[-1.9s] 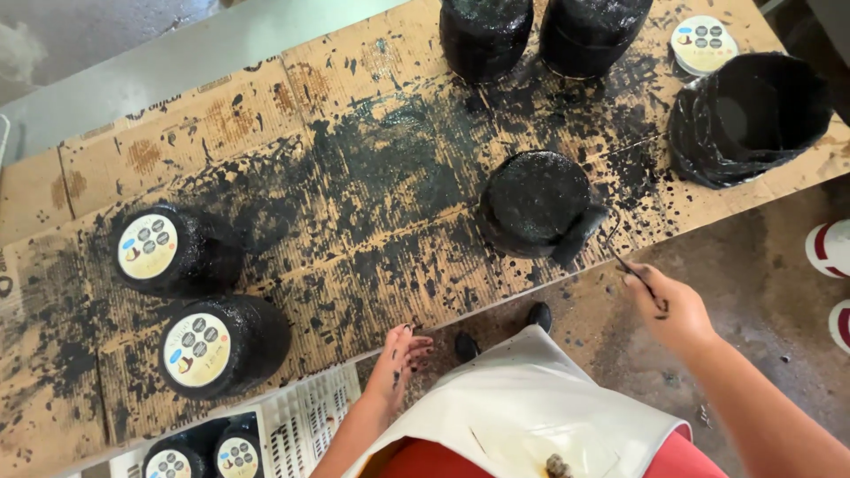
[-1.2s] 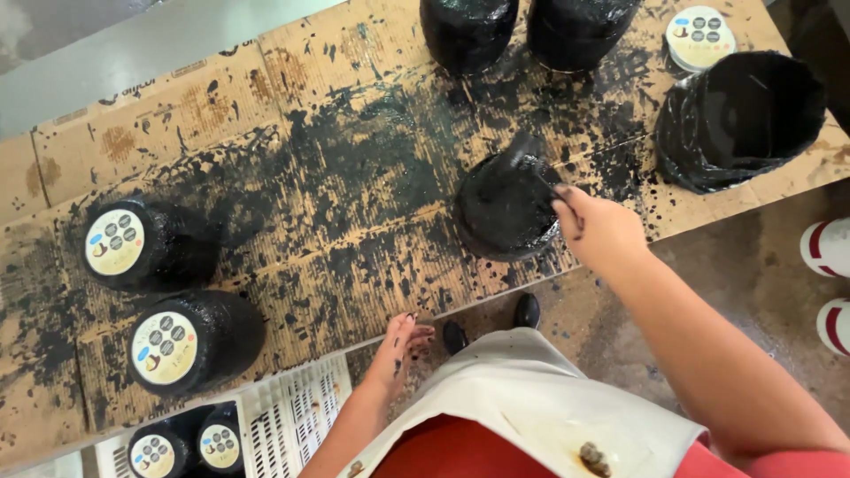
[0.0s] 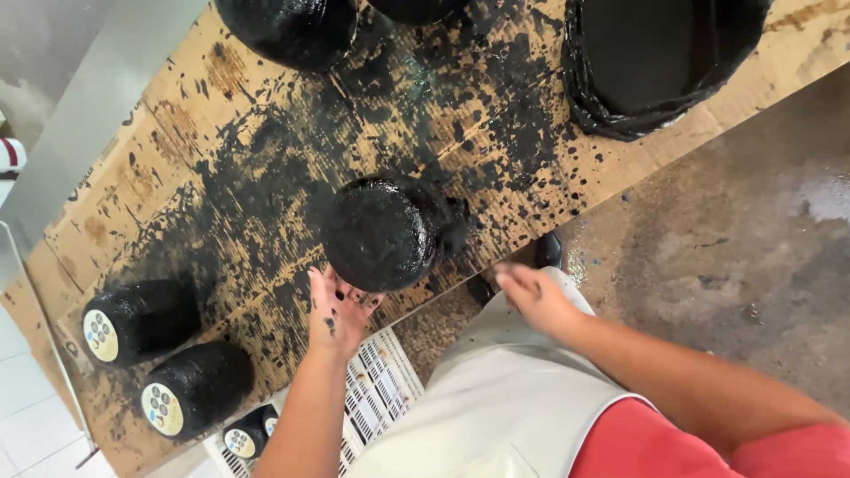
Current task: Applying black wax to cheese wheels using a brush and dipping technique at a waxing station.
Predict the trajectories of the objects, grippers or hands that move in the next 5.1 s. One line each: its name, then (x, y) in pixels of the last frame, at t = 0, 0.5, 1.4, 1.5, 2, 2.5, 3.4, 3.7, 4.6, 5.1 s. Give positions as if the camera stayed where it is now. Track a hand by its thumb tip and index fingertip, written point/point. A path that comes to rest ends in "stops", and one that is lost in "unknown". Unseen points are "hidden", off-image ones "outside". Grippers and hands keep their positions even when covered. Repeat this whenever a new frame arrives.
black waxed cheese wheel: (382, 234) (385, 235) (388, 231) (388, 232) (390, 234) (400, 236) (408, 233) (407, 234) (407, 232) (413, 212)
small black paint roller: (467, 244) (471, 222) (467, 247) (459, 276) (461, 216) (443, 185) (482, 211) (471, 197) (487, 210) (490, 181)
left hand: (310, 270)/(341, 256) (315, 273)/(351, 254) (306, 259)/(347, 239) (306, 259)/(348, 239) (305, 249)/(354, 229) (321, 261)/(369, 237) (345, 282)/(396, 256) (343, 282)/(391, 259) (327, 261)/(365, 240) (337, 262)/(376, 235)
right hand: (495, 273)/(492, 276) (498, 249)/(494, 243) (497, 269)/(501, 275) (500, 285)/(504, 286) (497, 239)/(495, 243) (477, 210)/(474, 208) (515, 235)/(533, 243) (502, 226)/(507, 236) (513, 240)/(525, 256) (509, 212)/(533, 225)

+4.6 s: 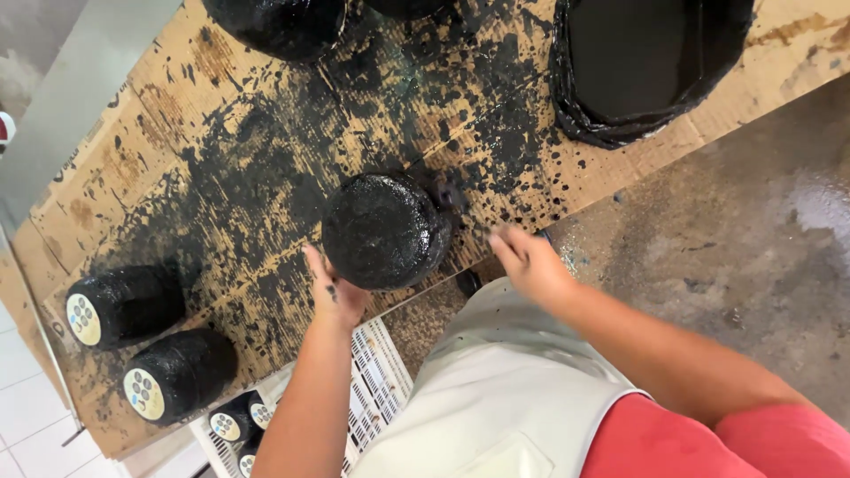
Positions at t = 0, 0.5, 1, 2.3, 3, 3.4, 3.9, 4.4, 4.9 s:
black waxed cheese wheel: (385, 231) (391, 211) stops
small black paint roller: (465, 212) (467, 184) (451, 174) (644, 48) (627, 17) (646, 59) (441, 181) (471, 196) (477, 221)
left hand: (304, 257)/(344, 236) (313, 258)/(355, 232) (327, 265)/(363, 243) (316, 325)/(346, 311) (319, 328)/(348, 312) (319, 326)/(346, 312) (323, 320)/(353, 308) (300, 292)/(335, 280) (295, 190)/(335, 181)
right hand: (489, 243)/(501, 260) (485, 216)/(509, 230) (482, 209)/(485, 206) (718, 75)/(710, 74) (656, 61)/(651, 59) (673, 130)/(685, 135) (486, 226)/(483, 221) (499, 238)/(494, 232) (503, 253)/(503, 247)

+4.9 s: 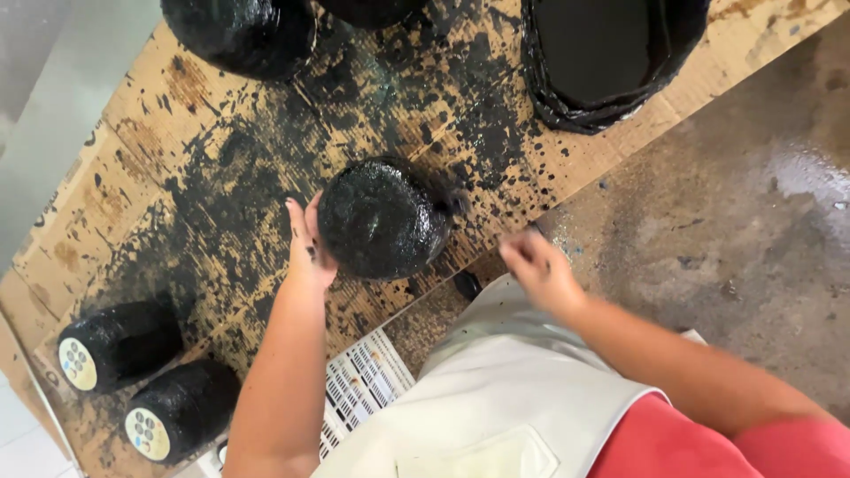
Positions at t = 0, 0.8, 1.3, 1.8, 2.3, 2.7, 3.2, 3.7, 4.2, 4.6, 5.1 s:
black waxed cheese wheel: (382, 218) (383, 231) (381, 234) (380, 229) (381, 230) (382, 229) (384, 235) (389, 246) (384, 245) (389, 234) (385, 246)
small black paint roller: (467, 216) (430, 172) (449, 199) (435, 206) (456, 196) (462, 199) (458, 199) (476, 245) (464, 270) (461, 259) (467, 275)
left hand: (282, 205)/(322, 192) (296, 247)/(344, 225) (298, 258)/(339, 230) (296, 259)/(332, 231) (278, 246)/(318, 222) (279, 230)/(322, 206) (285, 248)/(328, 216) (315, 279)/(348, 246) (292, 265)/(325, 238) (280, 222)/(315, 204) (307, 190)/(348, 179)
right hand: (497, 246)/(497, 240) (466, 203)/(464, 199) (480, 241)/(477, 234) (475, 252)/(474, 245) (486, 243)/(486, 238) (492, 239)/(491, 238) (481, 225)/(482, 224) (502, 272)/(504, 270) (489, 296)/(490, 293) (478, 298)/(480, 289) (497, 306)/(495, 303)

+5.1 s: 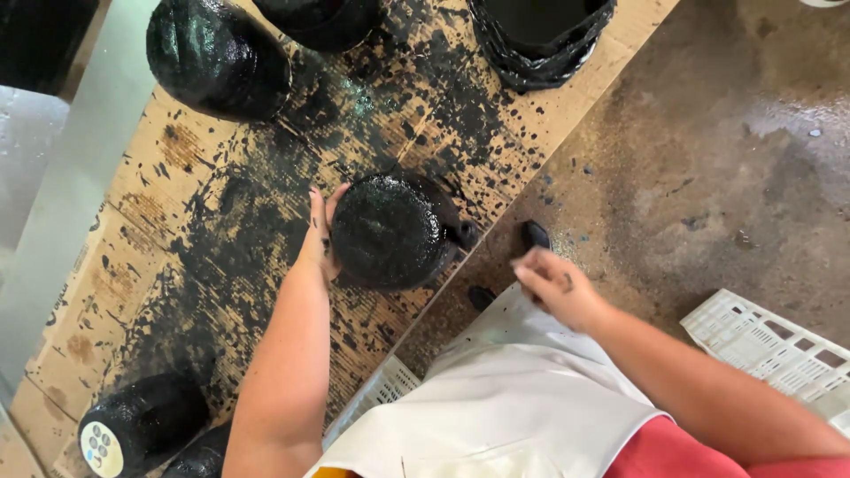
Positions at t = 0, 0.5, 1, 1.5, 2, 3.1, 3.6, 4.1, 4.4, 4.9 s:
black waxed cheese wheel: (393, 230) (386, 234) (375, 237) stops
small black paint roller: (479, 246) (446, 194) (446, 206) (439, 219) (444, 220) (415, 290) (351, 284) (532, 112) outside outside
left hand: (308, 189)/(345, 180) (291, 220)/(333, 205) (292, 282)/(321, 246) (302, 327)/(330, 298) (290, 358)/(324, 323) (283, 399)/(313, 361) (291, 412)/(324, 374) (286, 431)/(318, 387) (293, 424)/(324, 382) (305, 415)/(336, 374)
right hand: (517, 267)/(514, 266) (486, 216)/(487, 212) (471, 228)/(471, 226) (467, 252)/(470, 244) (470, 249)/(471, 246) (463, 308)/(462, 309) (403, 298)/(399, 288) (582, 169)/(577, 162) outside outside

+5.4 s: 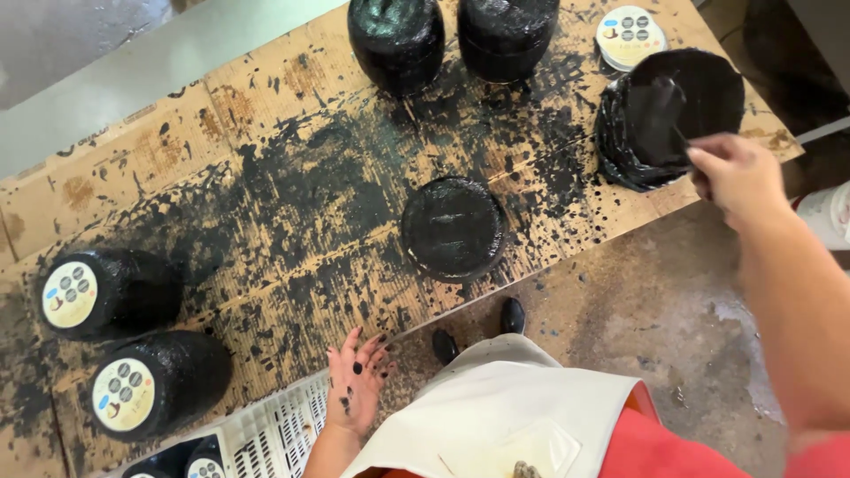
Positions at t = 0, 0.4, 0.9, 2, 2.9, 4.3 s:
small black paint roller: (671, 119) (697, 116) (511, 260) (465, 280) (417, 236) (525, 257)
left hand: (328, 348)/(358, 327) (332, 350)/(357, 329) (304, 379)/(333, 354) (280, 385)/(317, 361) (289, 385)/(321, 358) (341, 396)/(364, 366)
right hand: (693, 151)/(688, 148) (706, 167)/(707, 168) (548, 295)/(536, 287) (485, 315)/(484, 300) (447, 281)/(448, 273) (566, 280)/(557, 269)

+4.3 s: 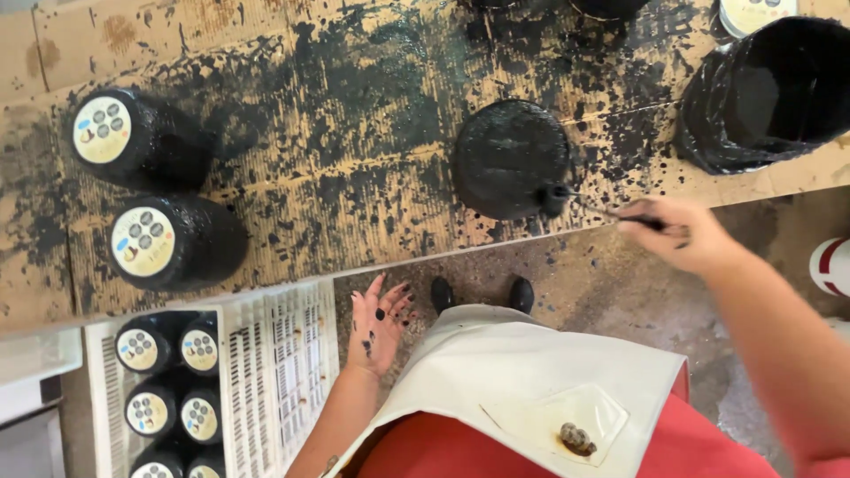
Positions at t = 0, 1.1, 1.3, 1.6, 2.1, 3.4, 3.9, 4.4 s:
small black paint roller: (579, 202) (502, 229) (542, 230) (584, 177) (601, 187) (539, 104) outside (783, 151)
left hand: (357, 295)/(381, 276) (398, 359)/(410, 331) (398, 360)/(411, 333) (406, 352)/(415, 327) (410, 339)/(420, 313) (364, 238)/(387, 231) (371, 239)/(391, 231) (400, 235)/(413, 228)
right hand: (616, 234)/(608, 222) (541, 241)/(548, 241) (576, 233)/(572, 231) (623, 195)/(632, 198) (659, 219)/(644, 210) (578, 143)/(571, 142) (822, 162)/(837, 152) (775, 199)/(787, 189)

